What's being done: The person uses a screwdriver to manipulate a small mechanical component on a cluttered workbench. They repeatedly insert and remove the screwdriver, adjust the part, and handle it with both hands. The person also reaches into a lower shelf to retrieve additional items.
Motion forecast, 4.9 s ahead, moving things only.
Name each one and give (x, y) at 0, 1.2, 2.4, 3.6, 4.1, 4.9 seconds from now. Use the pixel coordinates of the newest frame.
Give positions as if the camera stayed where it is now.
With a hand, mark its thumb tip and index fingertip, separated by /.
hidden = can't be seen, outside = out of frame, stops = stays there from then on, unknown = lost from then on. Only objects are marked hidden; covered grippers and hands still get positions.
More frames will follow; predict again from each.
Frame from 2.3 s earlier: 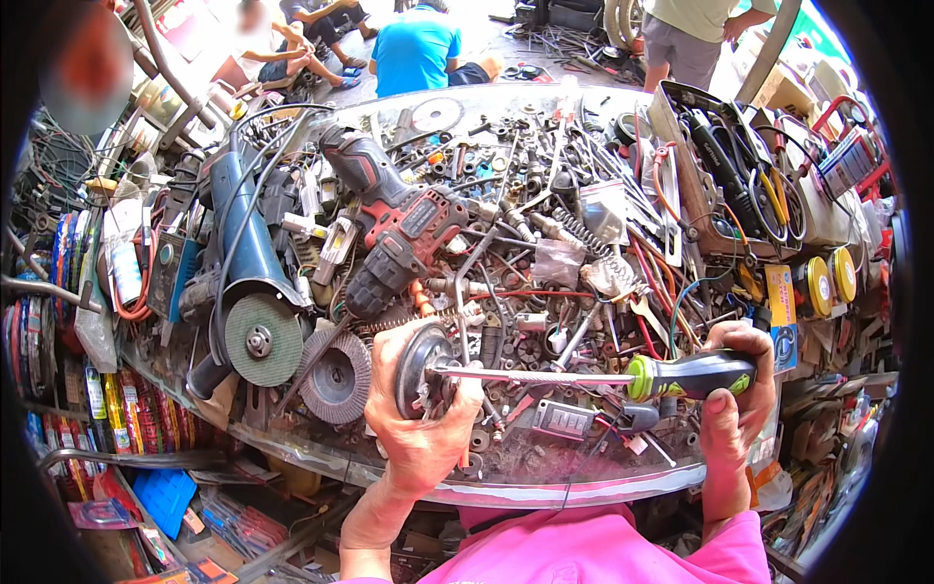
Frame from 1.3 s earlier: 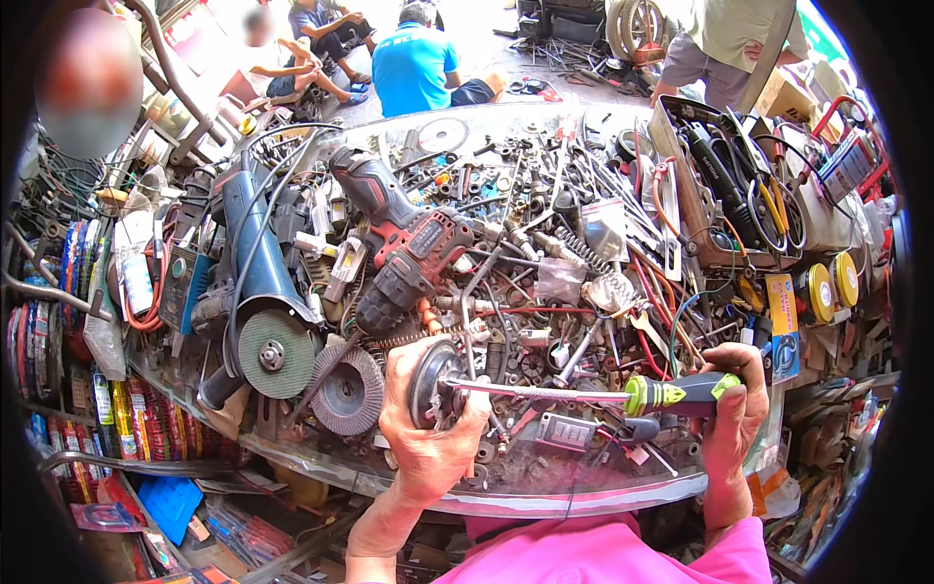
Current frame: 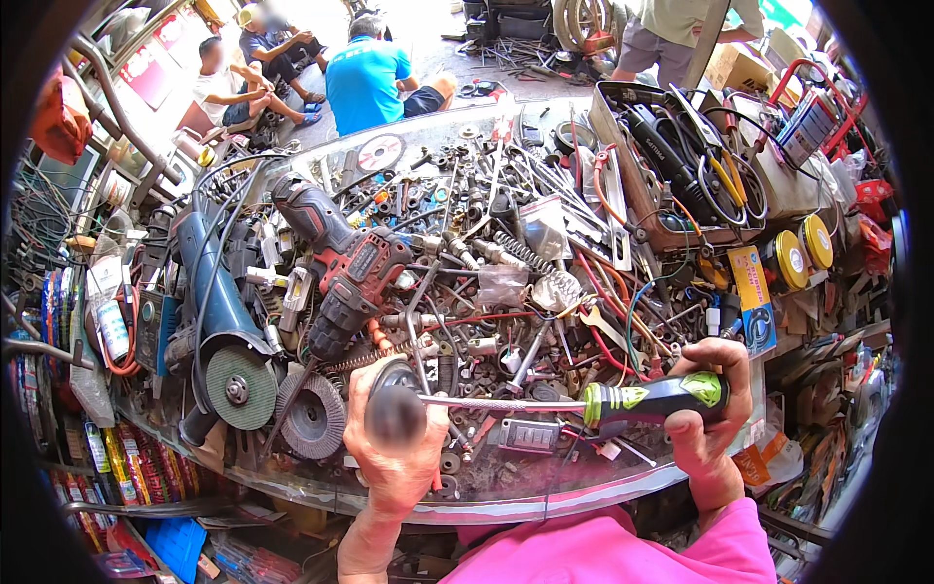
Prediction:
green and black screwdriver: (594, 406) (605, 411) (614, 413) (606, 458) (608, 463) (594, 457)
left hand: (442, 400)/(398, 367) (445, 404)/(408, 368) (449, 410)/(416, 371) (448, 408)/(411, 372) (449, 410)/(412, 373) (442, 412)/(404, 378)
right hand: (661, 432)/(690, 346) (679, 436)/(704, 338) (685, 452)/(719, 350) (654, 523)/(729, 432) (646, 522)/(744, 437) (628, 525)/(703, 426)

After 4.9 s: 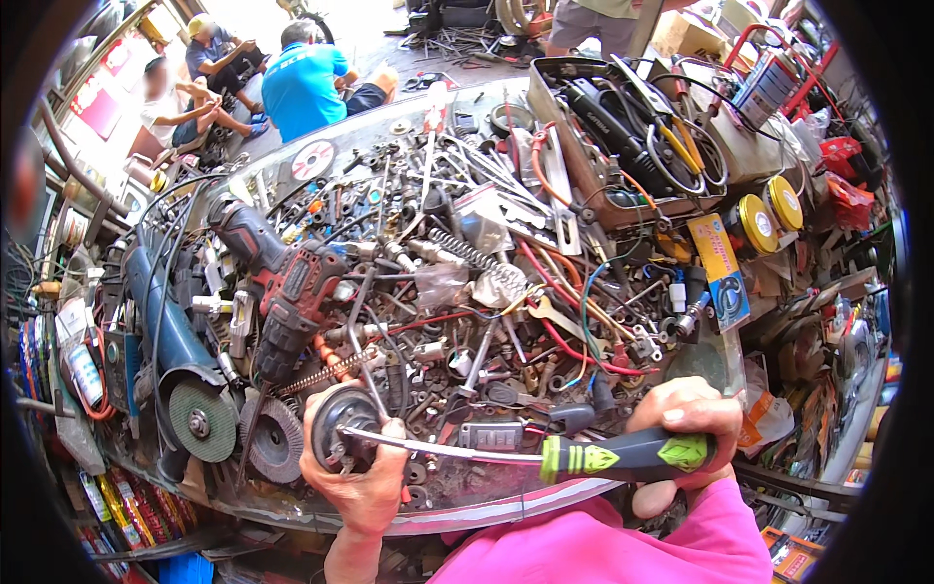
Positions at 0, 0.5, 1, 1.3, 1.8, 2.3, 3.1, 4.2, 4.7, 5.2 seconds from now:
round black horn with bracket: (344, 429) (338, 428) (336, 424) (351, 419) (359, 410) (344, 383) (353, 386) (336, 385) (299, 392) (308, 385)
green and black screwdriver: (555, 460) (557, 456) (614, 380) (783, 206) (722, 238) (576, 220) (576, 229) stops
starter relay with wires: (644, 343) (644, 343) (644, 343) (644, 343) (644, 343) (644, 343) (642, 343) (729, 267) (671, 356) hidden
left hand: (395, 425)/(352, 394) (386, 428)/(347, 404) (383, 427)/(346, 386) (397, 420)/(344, 376) (396, 411)/(346, 373) (353, 379)/(326, 349) (379, 377)/(330, 349) (359, 374)/(307, 352) (303, 386)/(258, 370) (318, 384)/(271, 363)
right hand: (605, 523)/(672, 416) (599, 515)/(676, 418) (667, 441)/(720, 350) (825, 279)/(787, 259) (781, 265)/(756, 250) (617, 259)/(628, 210) (636, 366)/(648, 332) (749, 248)/(722, 248) (675, 381)/(677, 367) (536, 399)/(487, 375)

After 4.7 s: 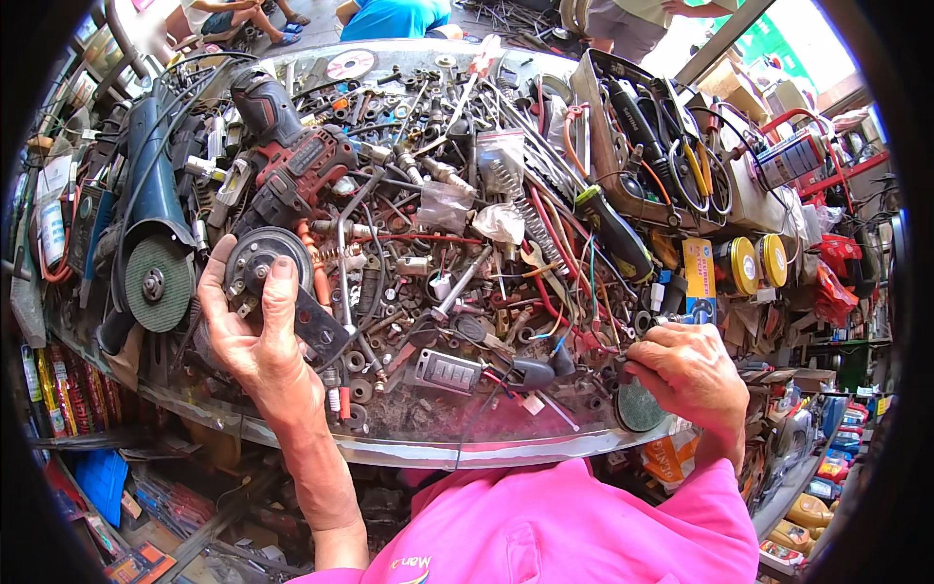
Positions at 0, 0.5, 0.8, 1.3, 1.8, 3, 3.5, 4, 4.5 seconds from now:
round black horn with bracket: (269, 272) (280, 268) (276, 267) (389, 301) (322, 274) (285, 270) stops
starter relay with wires: (639, 347) hidden hidden hidden hidden (544, 346) (586, 365) (576, 372) (572, 382)
long steel bolt: (461, 285) (461, 285) (473, 268) (485, 270) (513, 275) hidden hidden hidden hidden
left hand: (279, 260)/(234, 237) (295, 262)/(251, 234) (298, 261)/(253, 235) (409, 318)/(385, 258) (345, 280)/(306, 235) (282, 256)/(247, 244) (349, 389)/(341, 364) (343, 392)/(324, 375) (327, 381)/(243, 380)
right hand: (636, 374)/(641, 361) (505, 345)/(465, 305) (495, 340)/(467, 311) (517, 327)/(496, 299) (541, 328)/(526, 303) (554, 373)/(541, 342) (566, 369)/(590, 355) (566, 376)/(579, 354) (562, 382)/(571, 368)

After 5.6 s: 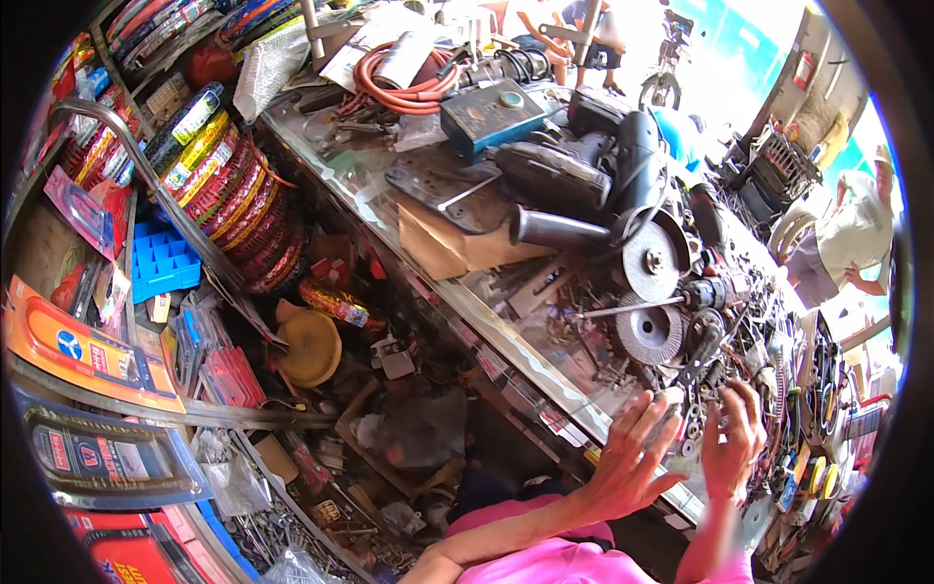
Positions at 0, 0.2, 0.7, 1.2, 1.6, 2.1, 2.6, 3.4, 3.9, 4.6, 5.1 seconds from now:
sliding glass cabinet door: (452, 358) (452, 358) (452, 358) (452, 358) (452, 358) (452, 358) (452, 358) (452, 358) (399, 288) (390, 268) (410, 280)
left hand: (685, 472)/(670, 411) (586, 451)/(547, 385) (358, 397)/(393, 381) (374, 421)/(401, 411) (381, 448)/(420, 426) (427, 459)/(397, 415) (425, 498)/(403, 491) (399, 487)/(384, 485) (412, 446)/(395, 440) (404, 380)/(391, 366) (335, 270)/(329, 262)
right hand: (714, 412)/(721, 392) (610, 433)/(620, 413) (403, 437)/(396, 398) (424, 405)/(404, 411) (376, 476)/(369, 437) (470, 417)/(436, 430) (431, 419)/(418, 427) (370, 328)/(389, 302) (368, 239)/(375, 236) (372, 245)/(384, 238) (399, 268)/(403, 270)

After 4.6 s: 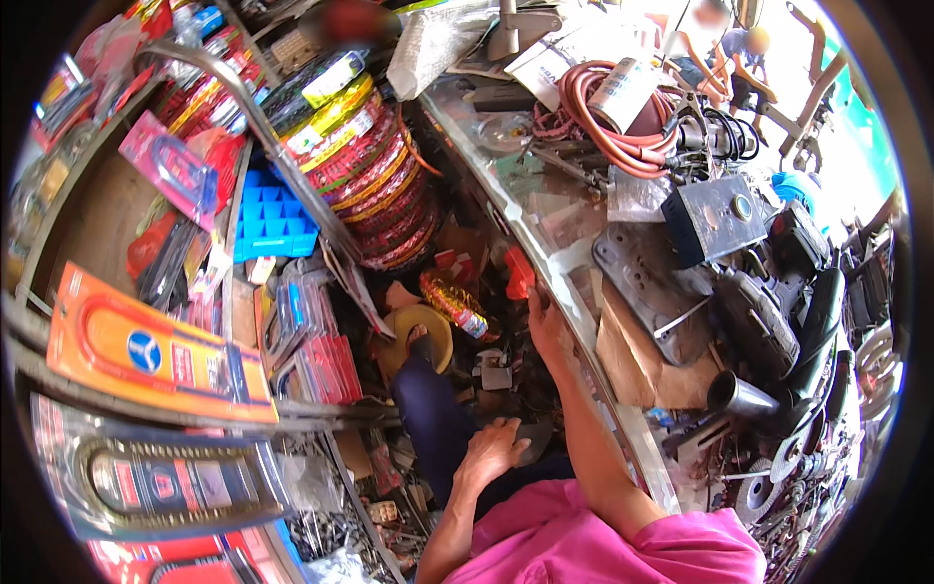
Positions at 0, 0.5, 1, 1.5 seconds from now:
sliding glass cabinet door: (562, 343) (576, 359) (601, 409) (595, 401)
left hand: (527, 440)/(516, 419) (479, 291)/(474, 280) (445, 274)/(453, 252) (491, 240)/(495, 230)
right hand: (534, 289)/(547, 282) (556, 321)/(558, 323) (610, 360)/(622, 372) (603, 347)/(600, 364)

